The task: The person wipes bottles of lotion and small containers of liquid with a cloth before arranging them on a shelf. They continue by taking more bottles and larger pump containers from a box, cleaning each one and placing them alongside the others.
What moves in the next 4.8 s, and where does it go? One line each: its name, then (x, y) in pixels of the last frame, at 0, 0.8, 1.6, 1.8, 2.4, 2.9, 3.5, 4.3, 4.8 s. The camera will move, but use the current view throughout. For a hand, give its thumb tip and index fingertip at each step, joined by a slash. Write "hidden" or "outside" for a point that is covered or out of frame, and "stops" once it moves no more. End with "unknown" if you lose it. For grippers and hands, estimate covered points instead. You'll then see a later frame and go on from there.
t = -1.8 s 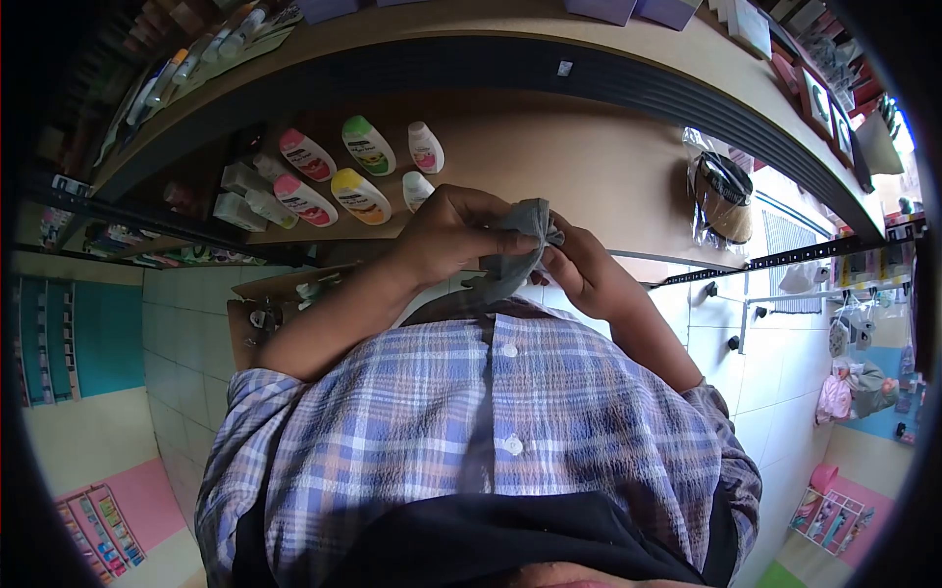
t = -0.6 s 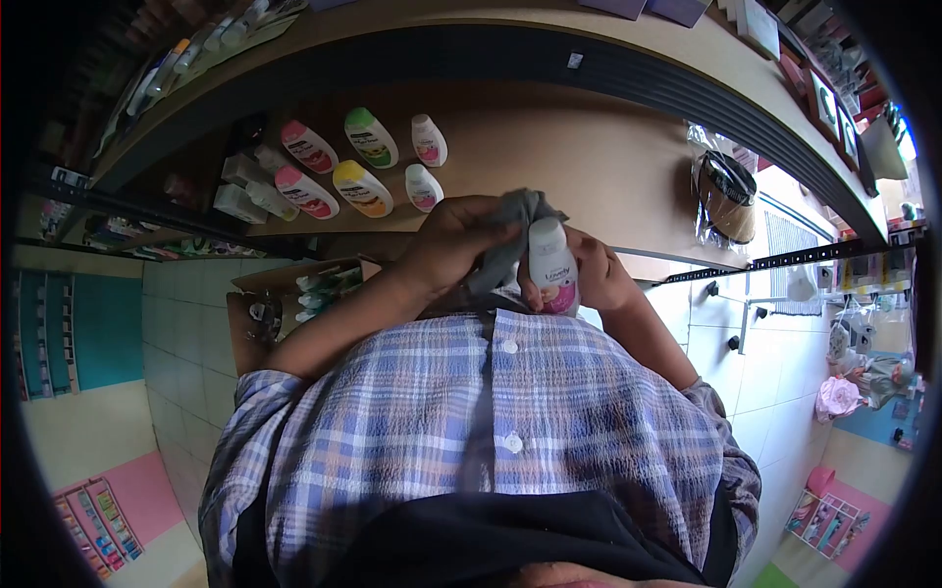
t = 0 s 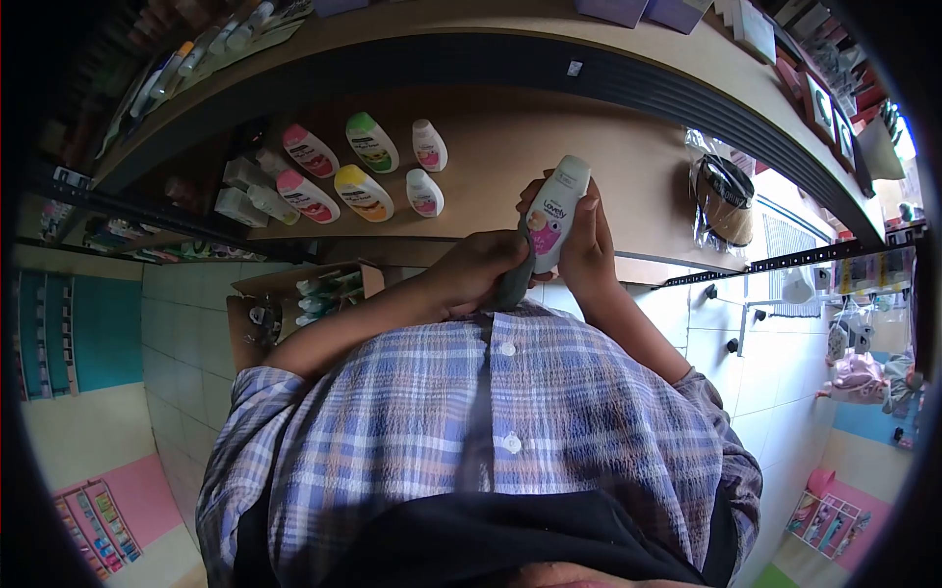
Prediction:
gray cleaning cloth: (515, 273) (503, 233) (555, 212) (558, 257) (511, 247) (493, 277) (440, 273) (447, 276) (464, 300)
small white lotion bottle with pink label: (553, 215) (569, 198) (540, 234) (548, 217) (561, 220) (503, 214) (480, 173) stops
left hand: (522, 235)/(540, 251) (508, 217)/(518, 224) (541, 245)/(566, 215) (532, 271)/(563, 248) (512, 252)/(527, 227) (485, 236)/(505, 229) (437, 250)/(444, 258) (445, 252)/(455, 257) (480, 310)/(478, 291)
right hand: (596, 198)/(548, 177) (609, 168)/(567, 162) (576, 184)/(523, 187) (577, 186)/(535, 188) (595, 176)/(577, 180) (487, 237)/(507, 187) (472, 186)/(478, 161) (476, 185)/(476, 163) (497, 198)/(509, 180)

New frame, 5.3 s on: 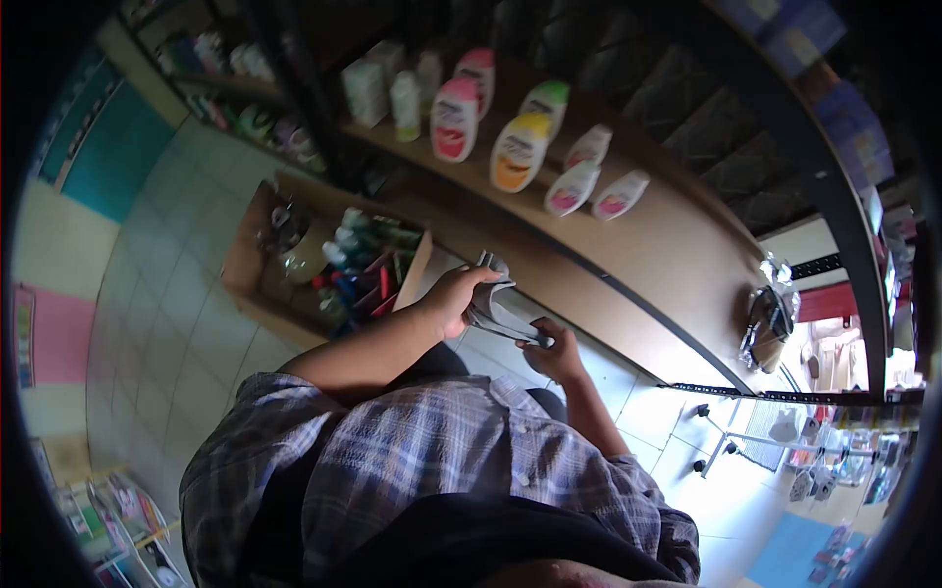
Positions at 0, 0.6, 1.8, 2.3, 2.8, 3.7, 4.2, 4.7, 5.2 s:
gray cleaning cloth: (495, 303) (429, 345) (645, 485) (607, 504) (618, 507) (454, 365) (453, 359) (494, 418) (568, 444)
open cardboard box: (324, 262) (324, 262) (333, 271) (338, 272) (352, 299) (353, 302) (354, 298) (404, 312) (479, 337)
left hand: (490, 270)/(496, 271) (376, 364)/(364, 338) (396, 345)/(382, 346) (405, 345)/(394, 341) (444, 358)/(437, 349) (362, 331)/(358, 331) (255, 325)/(246, 326) (294, 311)/(294, 312) (365, 329)/(356, 326)
right hand: (518, 344)/(531, 334) (454, 363)/(451, 350) (668, 498)/(663, 492) (613, 508)/(611, 507) (625, 495)/(627, 509) (432, 340)/(447, 340) (450, 352)/(452, 347) (490, 398)/(492, 395) (559, 435)/(562, 439)

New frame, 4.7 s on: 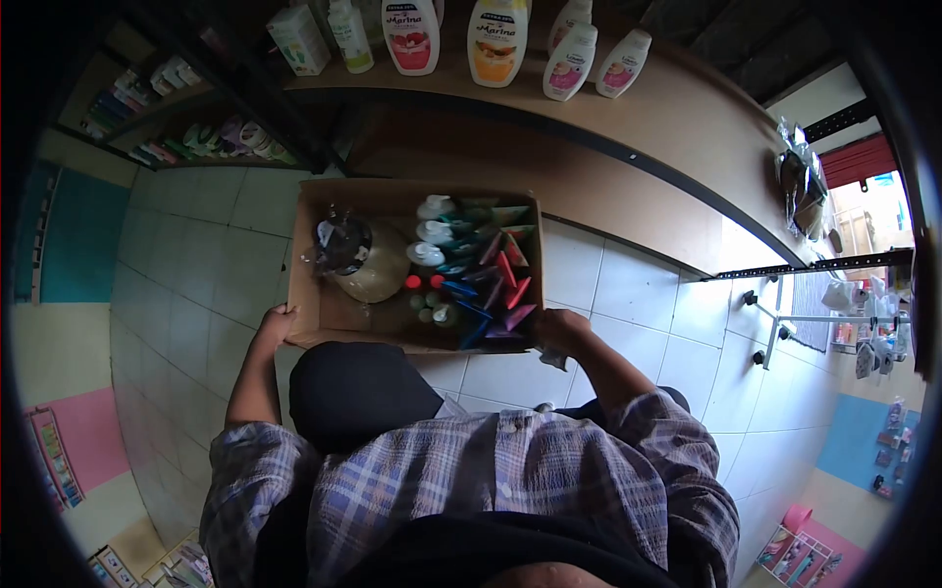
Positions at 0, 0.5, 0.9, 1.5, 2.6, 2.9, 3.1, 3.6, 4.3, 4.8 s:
gray cleaning cloth: (553, 354) (638, 362) (640, 351) (640, 350) hidden hidden hidden (619, 316) (609, 312) (601, 318)
open cardboard box: (418, 269) (507, 270) (510, 281) (508, 285) (509, 273) stops
left hand: (297, 307)/(298, 308) (380, 298)/(369, 299) (450, 241)/(440, 244) (536, 359)/(520, 347) (531, 353)/(525, 320) (532, 349)/(523, 323) (524, 323)/(527, 312) stops
right hand: (542, 333)/(543, 330) (627, 354)/(629, 358) (625, 346)/(627, 353) (625, 344)/(624, 334) (628, 341)/(636, 332) (583, 320)/(594, 299) (559, 312)/(558, 294) (564, 349)/(555, 330) (574, 347)/(572, 341) (558, 344)/(562, 335)

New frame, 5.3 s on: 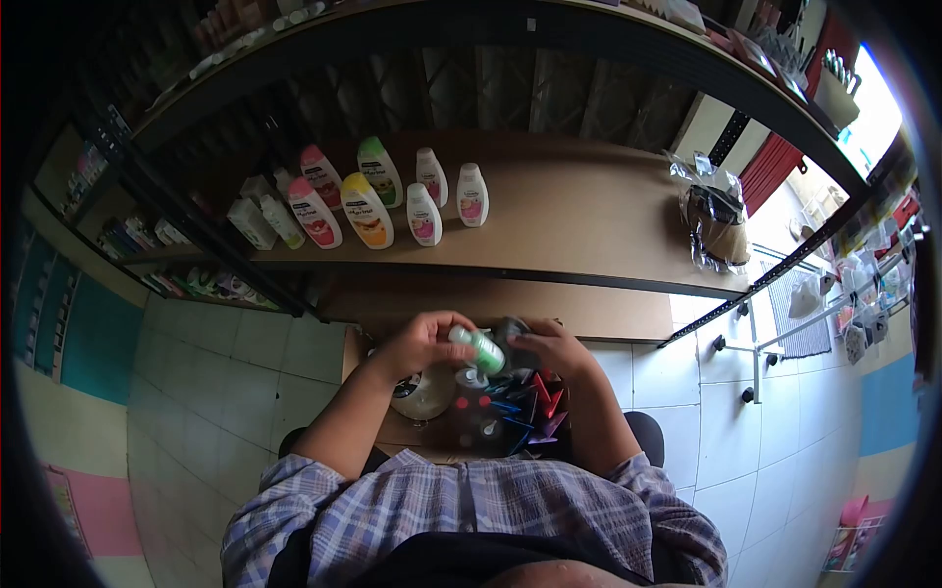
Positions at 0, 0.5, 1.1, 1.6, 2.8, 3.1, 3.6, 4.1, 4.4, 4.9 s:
gray cleaning cloth: (514, 341) (504, 327) (405, 302) (401, 335) (437, 383) (446, 415) (440, 413) (418, 359) (454, 343) (481, 392)
small green bottle: (478, 350) (541, 299) (514, 272) (447, 298) (484, 339) (462, 358) (462, 342) (486, 316) (483, 299) (509, 255)
left hand: (471, 350)/(481, 331) (502, 306)/(511, 288) (347, 279)/(372, 259) (412, 350)/(401, 304) (442, 393)/(433, 363) (428, 345)/(456, 336) (422, 349)/(466, 345) (406, 330)/(428, 321) (458, 363)/(446, 320) (469, 365)/(481, 356)
right hand: (513, 330)/(504, 333) (538, 306)/(516, 294) (494, 281)/(488, 265) (475, 269)/(427, 275) (567, 314)/(461, 305) (526, 398)/(465, 311) (486, 350)/(451, 306) (479, 354)/(486, 275) (487, 320)/(474, 290) (502, 272)/(522, 230)

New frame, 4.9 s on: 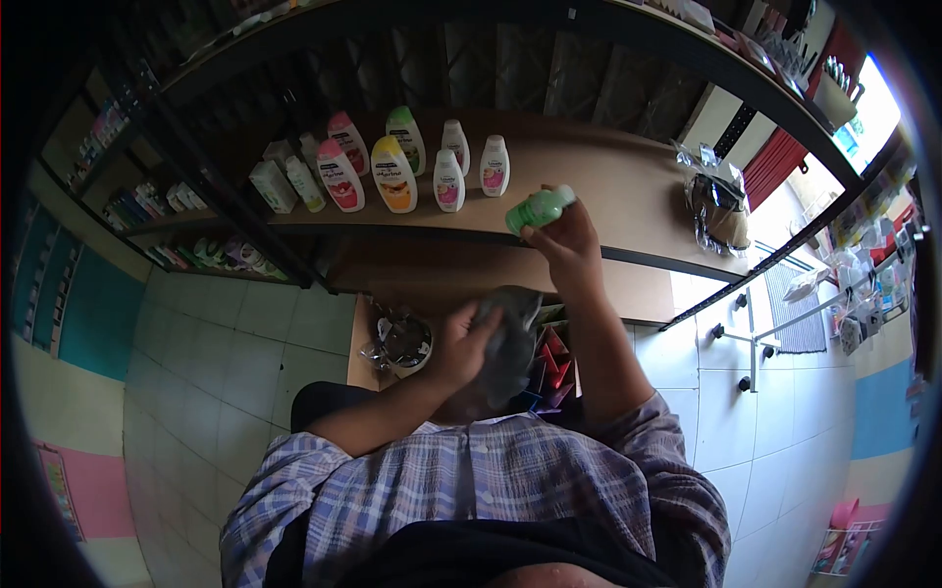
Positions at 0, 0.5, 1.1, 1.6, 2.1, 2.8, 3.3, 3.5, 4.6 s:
gray cleaning cloth: (505, 341) (459, 401) (491, 397) (336, 382) (332, 367) (331, 407) (458, 384) (501, 386) (401, 443)
small green bottle: (537, 210) (548, 186) stops
left hand: (495, 313)/(505, 307) (466, 358)/(473, 371) (515, 385)/(509, 381) (370, 352)/(346, 346) (350, 355)/(345, 350) (355, 383)/(338, 389) (480, 367)/(454, 355) (519, 369)/(496, 358) (408, 441)/(404, 433)
right hand: (531, 224)/(549, 189) (547, 200)/(551, 172) (547, 206)/(556, 180) (569, 347)/(593, 335) (546, 384)/(548, 376) (552, 393)/(560, 385) (546, 404)/(555, 400) (550, 405)/(555, 388) (549, 383)/(574, 366)

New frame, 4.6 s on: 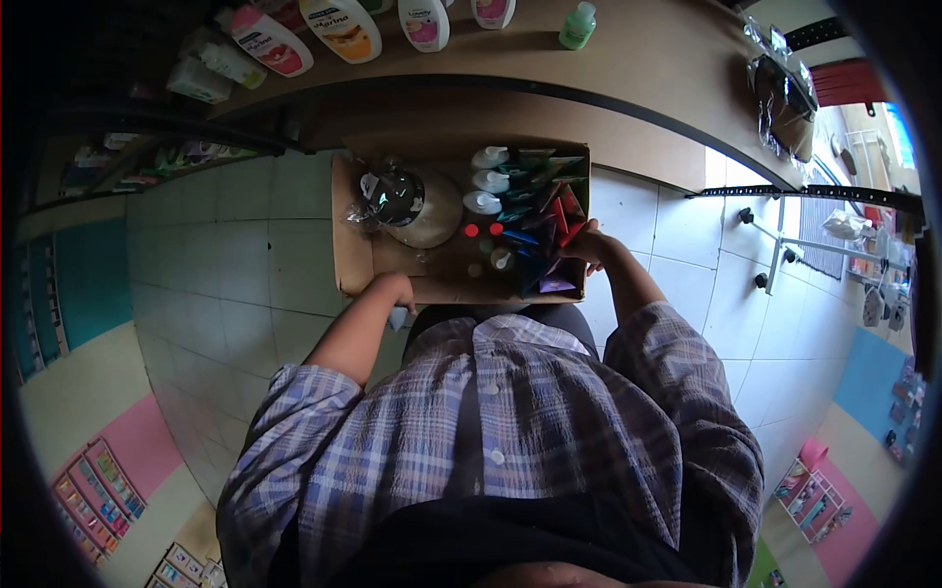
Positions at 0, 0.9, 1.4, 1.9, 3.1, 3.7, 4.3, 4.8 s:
gray cleaning cloth: (399, 315) (582, 220) (593, 260) (579, 268) (575, 247) (751, 131) (673, 74) (673, 74)
white pump bottle: (481, 203) (485, 204) (485, 209) (449, 209) (477, 217) stops
left hand: (406, 313)/(401, 302) (491, 210)/(470, 192) (490, 217)/(478, 198) (421, 192)/(409, 209) (471, 258)/(454, 231) (441, 316)/(427, 297) (361, 280)/(323, 261) (355, 269)/(348, 259)
right hand: (561, 253)/(590, 233) (599, 190)/(573, 188) (603, 228)/(583, 230) (594, 239)/(578, 243) (593, 245)/(597, 227) (798, 185)/(791, 151) (700, 107)/(718, 97) (573, 276)/(591, 257)

